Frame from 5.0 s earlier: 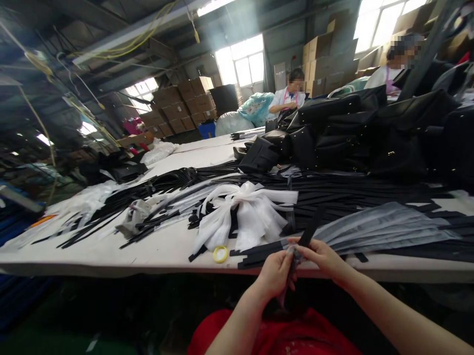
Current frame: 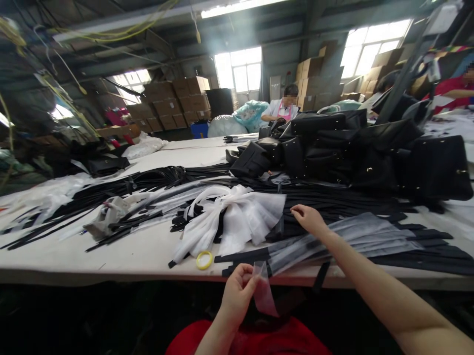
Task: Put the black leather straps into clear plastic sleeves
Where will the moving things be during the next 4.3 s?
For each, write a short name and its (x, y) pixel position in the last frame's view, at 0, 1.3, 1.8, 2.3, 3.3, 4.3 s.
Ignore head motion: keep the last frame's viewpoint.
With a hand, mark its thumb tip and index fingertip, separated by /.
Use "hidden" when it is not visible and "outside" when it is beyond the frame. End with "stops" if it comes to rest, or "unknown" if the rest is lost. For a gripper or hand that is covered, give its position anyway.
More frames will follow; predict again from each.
clear plastic sleeve: (264, 294) (298, 301) (280, 312) (261, 291) (264, 295) (269, 295)
black leather strap: hidden (309, 249) (287, 241) (284, 245) (278, 251) (286, 252)
left hand: (260, 275)/(257, 275) (293, 294)/(301, 299) (278, 305)/(284, 311) (258, 282)/(261, 283) (261, 269)/(268, 281) (270, 261)/(275, 275)
right hand: (292, 217)/(288, 217) (297, 245)/(308, 249) (280, 257)/(274, 266) unknown

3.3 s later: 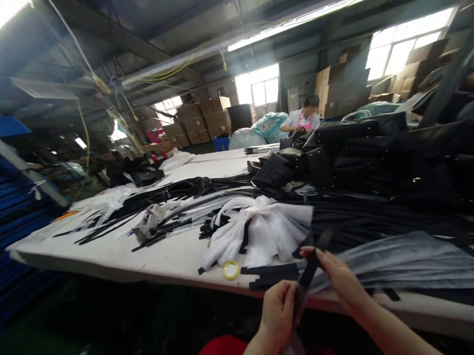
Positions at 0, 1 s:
left hand: (293, 284)/(300, 299) (302, 277)/(308, 293)
right hand: (315, 257)/(302, 258) (324, 250)/(307, 250)

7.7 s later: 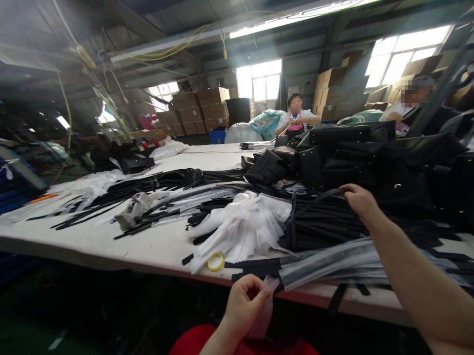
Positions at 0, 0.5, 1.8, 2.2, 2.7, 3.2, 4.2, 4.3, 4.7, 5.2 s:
clear plastic sleeve: (264, 306) (347, 337) (274, 306) (273, 308) (274, 311) (266, 337) (280, 305) (285, 298) (283, 300) (380, 272)
black leather strap: hidden (390, 281) (328, 258) (321, 265) (317, 259) (303, 268) (298, 265) (296, 263) (298, 266) (408, 262)
left hand: (271, 290)/(266, 298) (343, 348)/(344, 341) (272, 305)/(270, 309) (271, 306)/(269, 312) (275, 298)/(274, 304) (279, 285)/(279, 300) (294, 266)/(292, 284) (294, 260)/(294, 277) (298, 260)/(295, 265) (285, 314)/(279, 319)

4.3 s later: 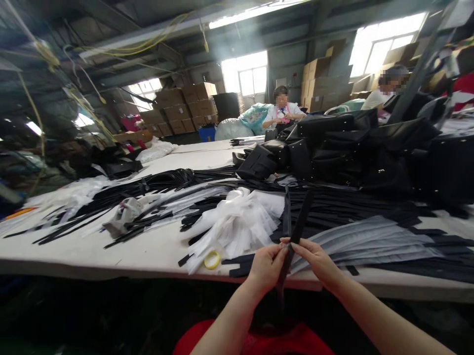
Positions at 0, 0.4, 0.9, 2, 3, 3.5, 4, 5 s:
clear plastic sleeve: (281, 286) (280, 288) (366, 252) (334, 253) (334, 253) hidden hidden hidden
black leather strap: (290, 251) (292, 254) (390, 240) (334, 253) (334, 253) hidden hidden hidden
clear plastic sleeve: hidden hidden hidden hidden (268, 241) (237, 221) (241, 255) (249, 330)
left hand: (286, 249)/(287, 266) (290, 249)/(288, 254) (280, 301)/(276, 306) (215, 273)/(212, 261) (268, 245)/(269, 246) (243, 240)/(244, 239) unknown
right hand: (294, 241)/(284, 240) (286, 252)/(282, 247) (459, 195)/(448, 191) unknown

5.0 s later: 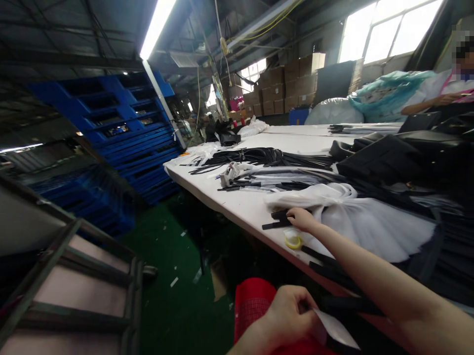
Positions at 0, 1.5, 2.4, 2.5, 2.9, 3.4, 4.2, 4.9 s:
clear plastic sleeve: (335, 328) (347, 298) (356, 314) (352, 306) (354, 311) (449, 337) outside (361, 330)
left hand: (320, 317)/(320, 316) (339, 275)/(337, 275) (355, 278)/(343, 278) (357, 281)/(343, 278) (376, 303)/(360, 300) outside (385, 321)/(385, 324) (363, 308)/(356, 309)
right hand: (291, 219)/(288, 220) (344, 308)/(340, 317) (395, 302)/(380, 293) (430, 275)/(415, 267) outside outside outside outside

